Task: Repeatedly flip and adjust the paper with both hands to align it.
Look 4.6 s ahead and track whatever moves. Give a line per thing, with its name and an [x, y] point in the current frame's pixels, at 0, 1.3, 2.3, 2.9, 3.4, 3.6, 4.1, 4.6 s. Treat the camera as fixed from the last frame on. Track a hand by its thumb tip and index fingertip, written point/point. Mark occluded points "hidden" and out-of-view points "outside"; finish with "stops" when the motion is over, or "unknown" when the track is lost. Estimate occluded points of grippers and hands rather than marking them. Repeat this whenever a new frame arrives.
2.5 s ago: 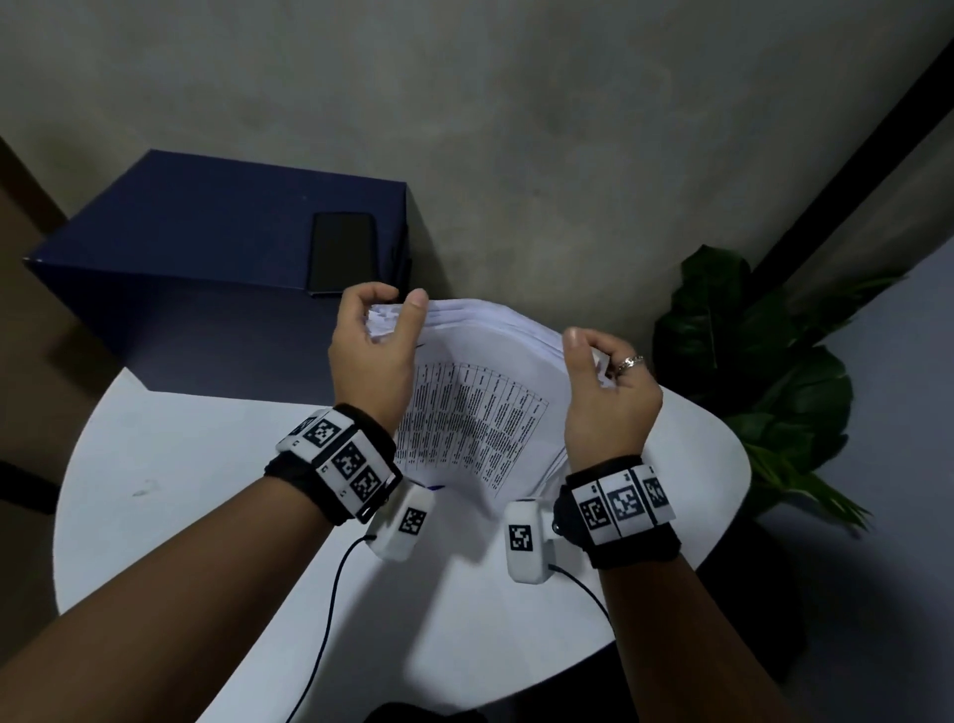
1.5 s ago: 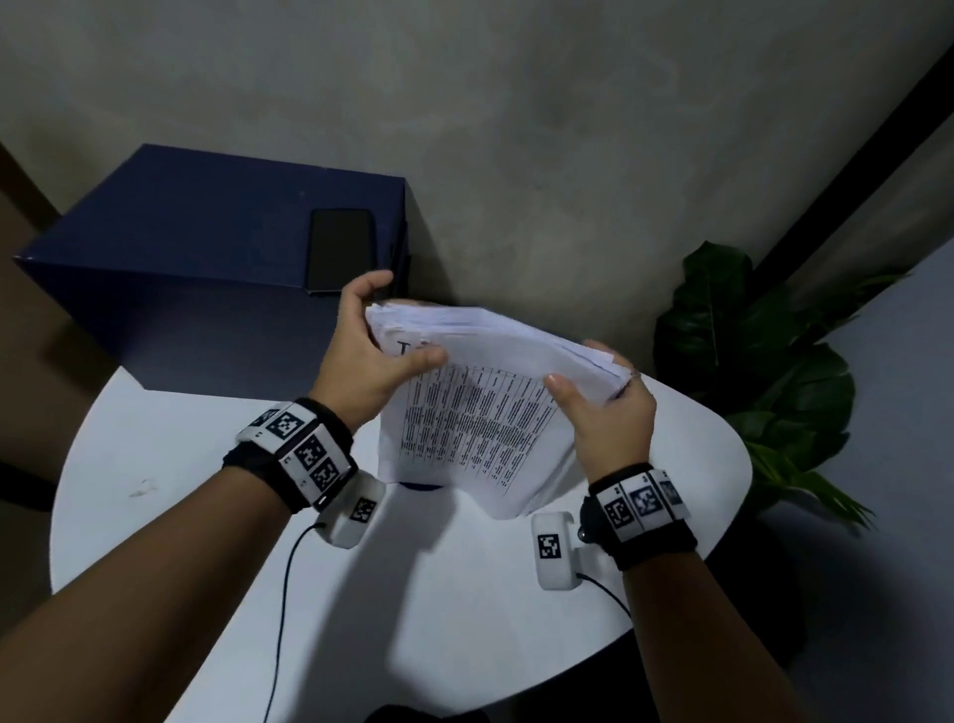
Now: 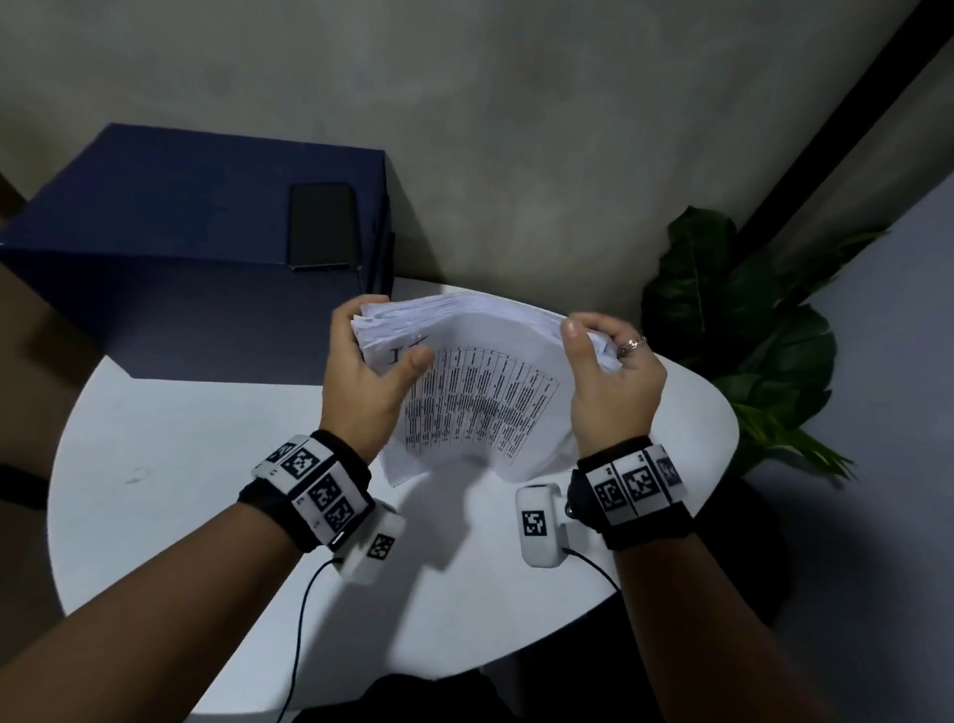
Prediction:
stack of printed white paper: [477, 385] [479, 393] [499, 361] [490, 352] [483, 418] [480, 412] [474, 416] [471, 416]
left hand: [427, 342]/[388, 306] [412, 311]/[407, 311] [486, 335]/[468, 266] [380, 333]/[376, 323] [389, 407]/[382, 391] [370, 370]/[376, 367] [375, 365]/[382, 364] [377, 360]/[390, 347]
right hand: [574, 325]/[581, 319] [600, 322]/[595, 316] [513, 319]/[526, 307] [585, 370]/[607, 356] [575, 419]/[613, 391] [594, 407]/[617, 391] [603, 388]/[596, 391] [557, 402]/[566, 379]

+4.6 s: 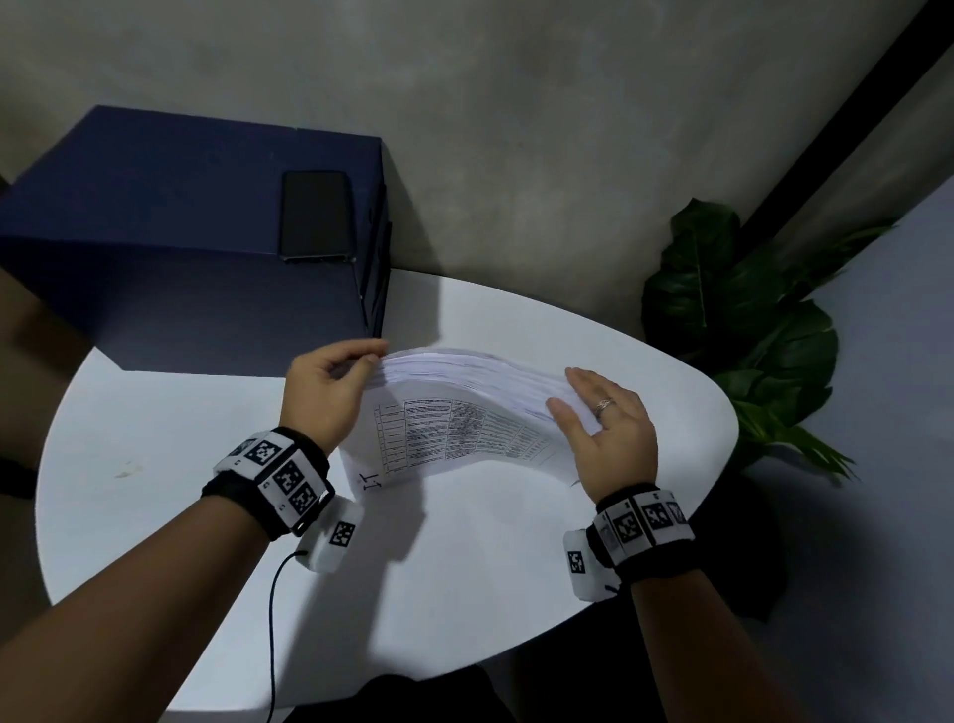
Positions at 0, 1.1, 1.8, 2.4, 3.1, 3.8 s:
stack of printed white paper: [468, 413] [492, 421] [512, 389] [511, 377] [515, 380] [535, 385]
left hand: [372, 355]/[385, 342] [475, 375]/[471, 366] [427, 373]/[433, 350] [433, 289]/[446, 276] [466, 340]/[419, 278] [482, 376]/[470, 333]
right hand: [556, 399]/[566, 376] [583, 383]/[583, 352] [557, 386]/[580, 368] [633, 344]/[618, 325] [562, 378]/[590, 357] [638, 332]/[659, 322]

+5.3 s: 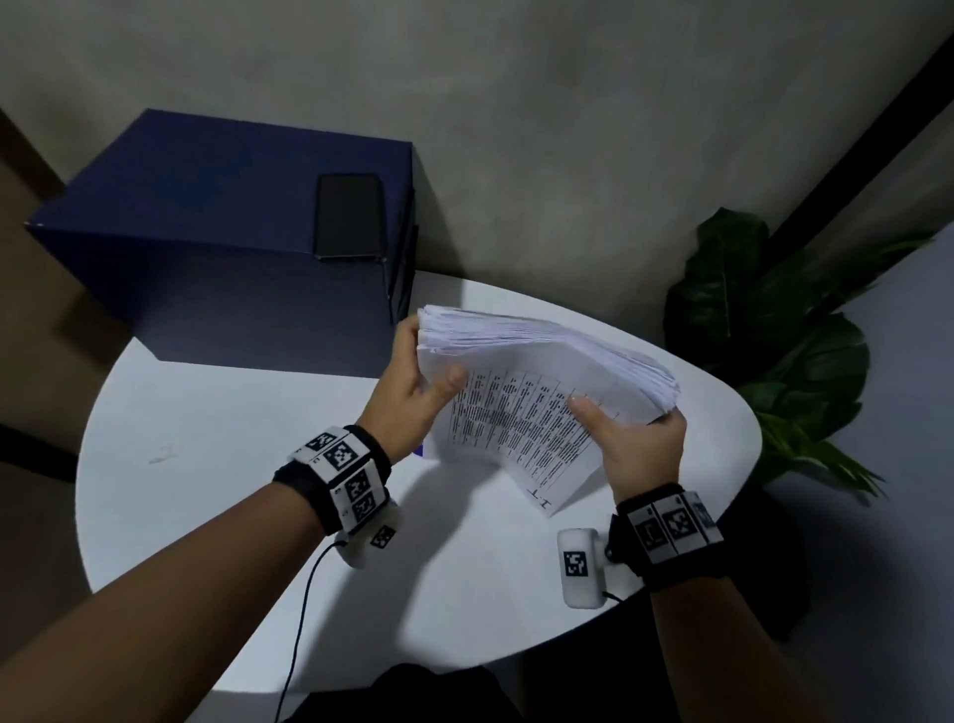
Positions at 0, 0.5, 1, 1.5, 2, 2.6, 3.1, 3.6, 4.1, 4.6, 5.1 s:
stack of printed white paper: [529, 395] [528, 393] [542, 367] [535, 360] [503, 428] [496, 422] [512, 431] [563, 336] [526, 396] [527, 378] [526, 375]
left hand: [469, 357]/[443, 313] [490, 351]/[436, 287] [541, 322]/[521, 309] [420, 342]/[417, 326] [408, 403]/[403, 383] [420, 382]/[414, 362] [478, 411]/[472, 372] [488, 346]/[483, 314] [457, 328]/[444, 305] [399, 289]/[452, 280] [495, 336]/[435, 280]
right hand: [572, 403]/[605, 378] [568, 399]/[599, 391] [578, 327]/[591, 304] [618, 387]/[638, 370] [605, 426]/[626, 412] [571, 437]/[599, 395] [593, 415]/[594, 407] [625, 346]/[650, 321] [613, 356]/[636, 342] [572, 384]/[621, 348] [568, 374]/[590, 366]

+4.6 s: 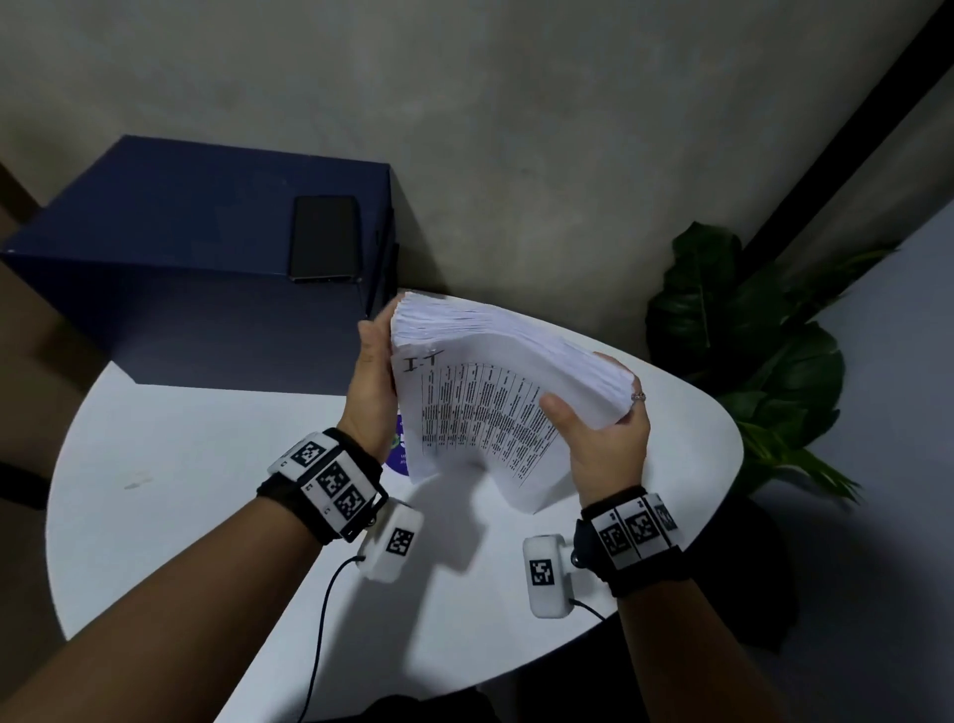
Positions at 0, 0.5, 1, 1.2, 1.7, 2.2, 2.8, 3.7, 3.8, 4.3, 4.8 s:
stack of printed white paper: [499, 395] [499, 393] [524, 352] [512, 372] [489, 415] [475, 499] [491, 442] stops
left hand: [367, 311]/[424, 300] [466, 355]/[408, 300] [455, 318]/[438, 320] [408, 343]/[405, 317] [384, 414]/[379, 404] [398, 466]/[379, 467] [386, 425]/[387, 401] [390, 377]/[398, 370] [405, 384]/[405, 364] [415, 423]/[419, 372] [404, 417]/[400, 400]
right hand: [545, 401]/[592, 363] [542, 390]/[563, 382] [583, 364]/[682, 336] [592, 384]/[618, 380] [584, 439]/[598, 426] [569, 491]/[575, 485] [590, 448]/[616, 429] [589, 434]/[594, 419] [570, 447]/[587, 411] [571, 454]/[582, 406] [591, 453]/[602, 437]

